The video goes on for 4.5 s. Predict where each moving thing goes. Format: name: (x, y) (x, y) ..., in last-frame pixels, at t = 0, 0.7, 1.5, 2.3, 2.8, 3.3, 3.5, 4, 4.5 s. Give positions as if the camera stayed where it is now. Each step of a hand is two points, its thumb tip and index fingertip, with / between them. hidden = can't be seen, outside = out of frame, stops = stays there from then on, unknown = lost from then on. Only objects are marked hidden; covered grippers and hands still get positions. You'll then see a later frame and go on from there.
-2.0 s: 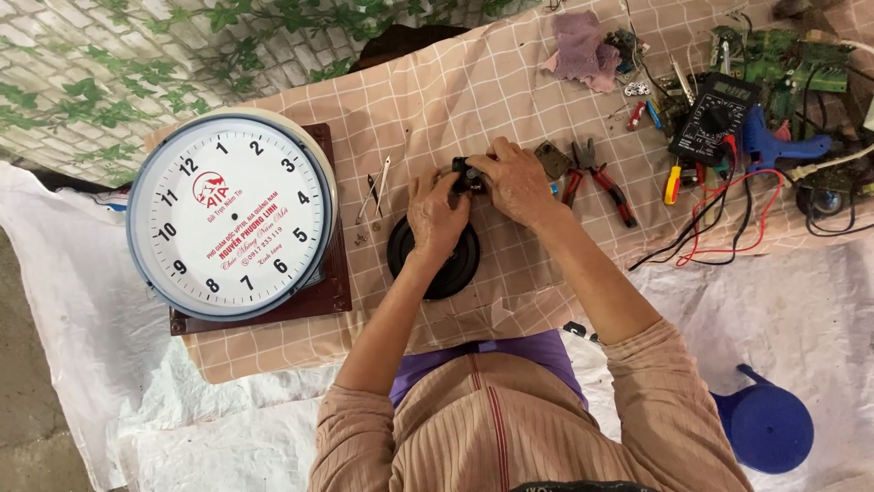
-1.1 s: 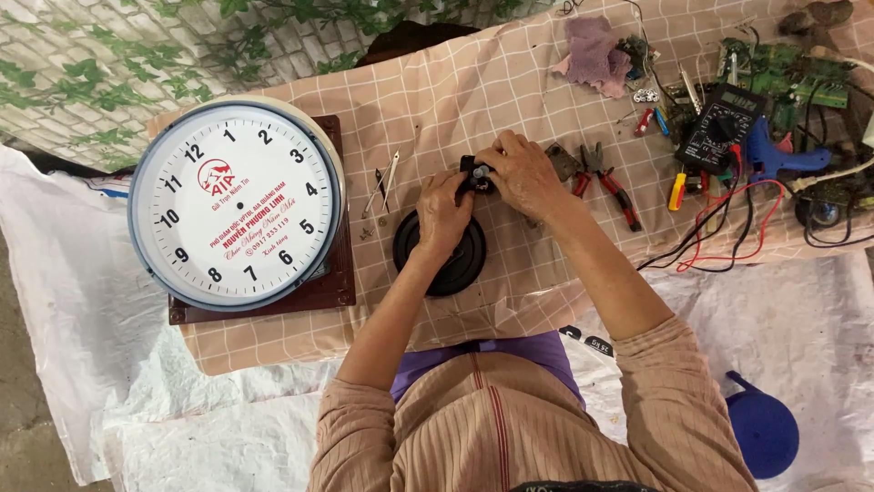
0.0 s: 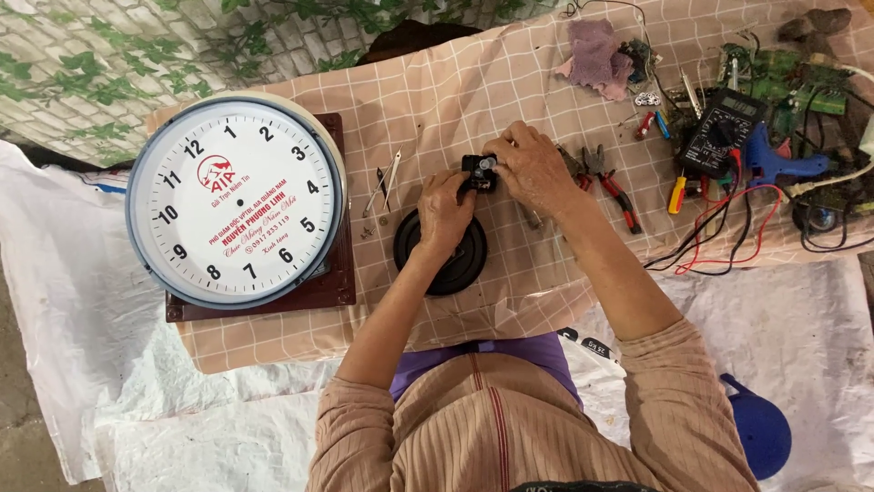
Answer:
small dark plate with white gear: (488, 163) (489, 145) (438, 151) stops
left hand: (474, 189)/(468, 172) (472, 191)/(467, 174) (469, 192)/(464, 179) (469, 195)/(461, 193) (468, 198)/(462, 188) (468, 200)/(463, 188) (468, 199)/(462, 187) (435, 183)/(432, 174) (430, 165)/(426, 154)
right hand: (498, 169)/(488, 153) (505, 150)/(491, 133) (448, 148)/(437, 134) (448, 157)/(435, 142) (450, 154)/(437, 140) (451, 154)/(440, 142) stops

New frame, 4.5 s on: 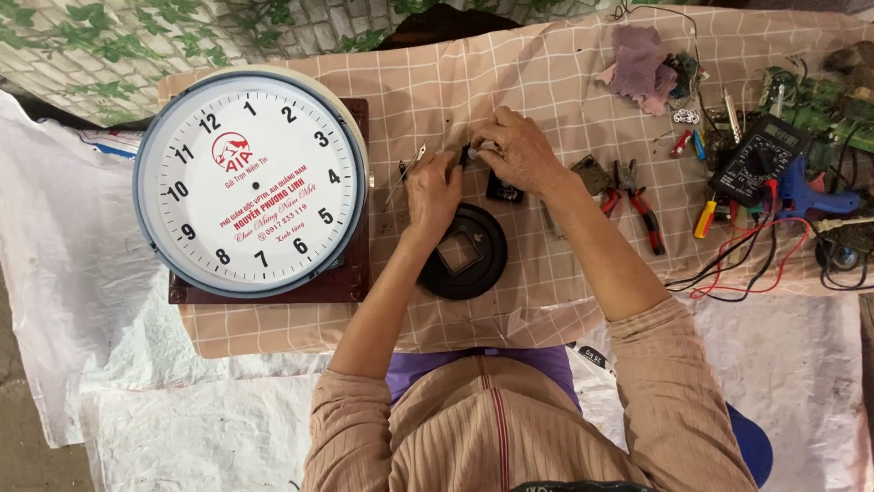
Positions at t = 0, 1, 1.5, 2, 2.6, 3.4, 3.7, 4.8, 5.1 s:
left hand: (458, 166)/(454, 154) (458, 163)/(453, 155) (461, 166)/(455, 163) (476, 169)/(456, 165) (467, 176)/(472, 171) (468, 178)/(465, 177) (459, 177)/(458, 175) (466, 173)/(471, 170) (458, 172)/(460, 169)
right hand: (480, 154)/(475, 146) (488, 153)/(485, 148) (487, 160)/(486, 155) (514, 168)/(514, 163) (538, 195)/(539, 193) (540, 207)/(540, 205) (529, 203)/(530, 201) (493, 190)/(484, 176) (494, 177)/(491, 169)

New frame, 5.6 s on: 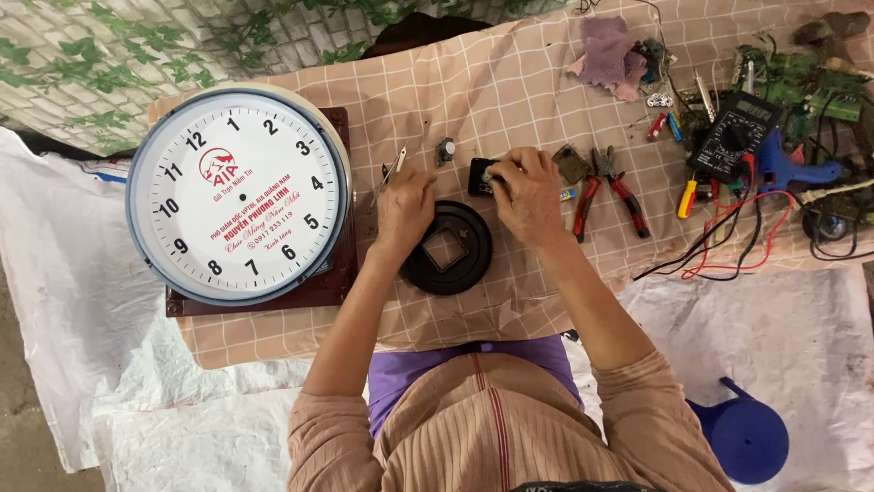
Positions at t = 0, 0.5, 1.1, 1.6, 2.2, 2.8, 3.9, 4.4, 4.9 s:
left hand: (432, 182)/(435, 180) (439, 218)/(434, 213) (467, 201)/(455, 204) (479, 210)/(477, 210) (460, 199)/(459, 196) (444, 181)/(447, 186) (437, 158)/(433, 162) (432, 156)/(430, 156) (480, 184)/(483, 168)
right hand: (495, 182)/(493, 174) (487, 240)/(485, 221) (497, 234)/(492, 223) (481, 202)/(472, 202) (469, 199)/(469, 189) (475, 189)/(470, 182) (472, 208)/(465, 202) (523, 200)/(517, 193) (511, 176)/(510, 173)

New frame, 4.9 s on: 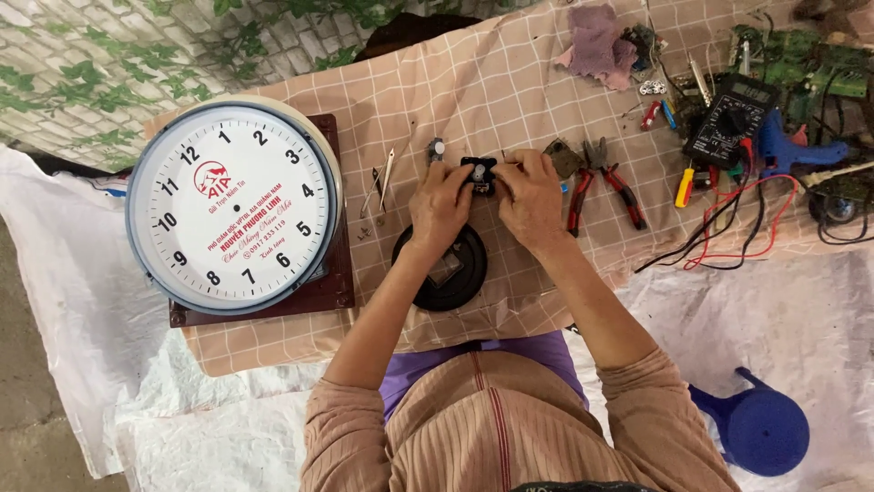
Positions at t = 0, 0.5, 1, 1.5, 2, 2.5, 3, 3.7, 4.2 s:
left hand: (469, 184)/(471, 168) (476, 179)/(474, 169) (472, 178)/(473, 167) (469, 180)/(472, 165) (470, 181)/(473, 165) (465, 183)/(465, 165) (465, 187)/(465, 169) (468, 189)/(466, 185) (469, 193)/(468, 194)
right hand: (499, 175)/(497, 171) (509, 191)/(504, 176) (495, 190)/(494, 180) (496, 193)/(494, 180) (495, 194)/(491, 185) (494, 184)/(494, 179) (493, 184)/(490, 178) (472, 193)/(470, 188) (473, 196)/(470, 192)

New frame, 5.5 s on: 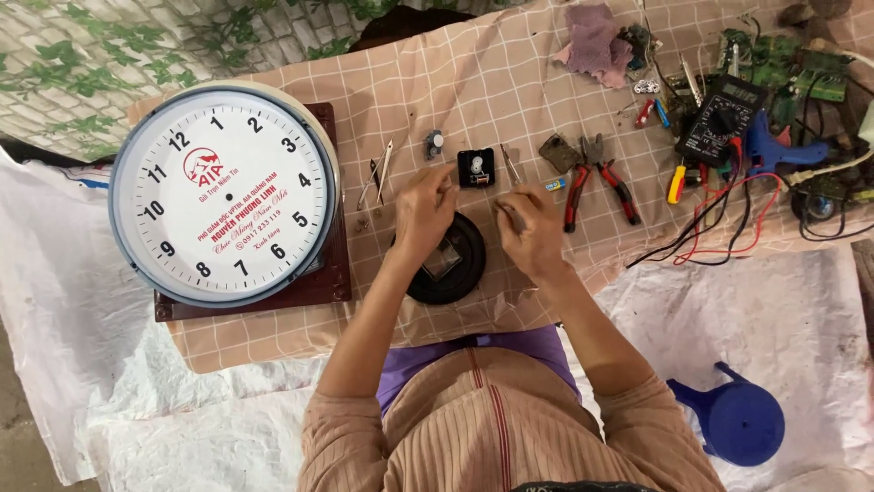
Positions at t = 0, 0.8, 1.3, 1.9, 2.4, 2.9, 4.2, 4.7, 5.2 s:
black square clock movement case: (477, 168) (456, 169) (452, 168) (475, 165) (481, 166) (483, 164) (485, 160) stops
left hand: (454, 184)/(455, 164) (407, 165)/(411, 152) (407, 167)/(410, 155) (437, 179)/(440, 159) (459, 172)/(450, 144) (468, 169)/(460, 150) (479, 166)/(478, 153) stops
right hand: (500, 204)/(499, 200) (460, 183)/(448, 187) (456, 179)/(452, 187) (555, 192)/(556, 180) (503, 189)/(501, 170) (507, 175)/(508, 160) (502, 165)/(502, 156) stops

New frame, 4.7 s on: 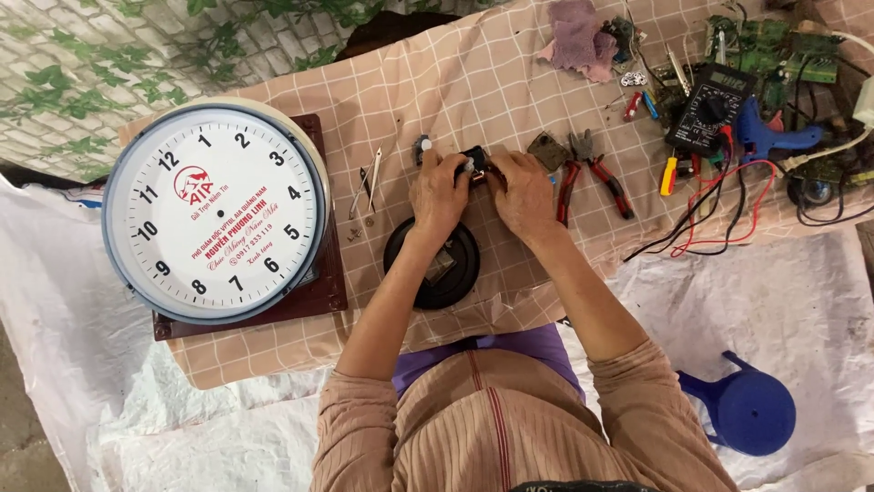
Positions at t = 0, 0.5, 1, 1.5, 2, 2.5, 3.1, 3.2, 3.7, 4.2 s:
tiny translucent white gear: (468, 165) (468, 164) (468, 162) (467, 163) (461, 164) (462, 164) (455, 166) (440, 172) (416, 190) (416, 188)
left hand: (467, 171)/(463, 161) (467, 172)/(463, 163) (467, 168)/(462, 159) (466, 167)/(461, 159) (464, 165)/(459, 159) (462, 164)/(457, 160) (454, 172)/(448, 163) (444, 177)/(437, 166) (414, 187)/(410, 179) (413, 186)/(407, 179)

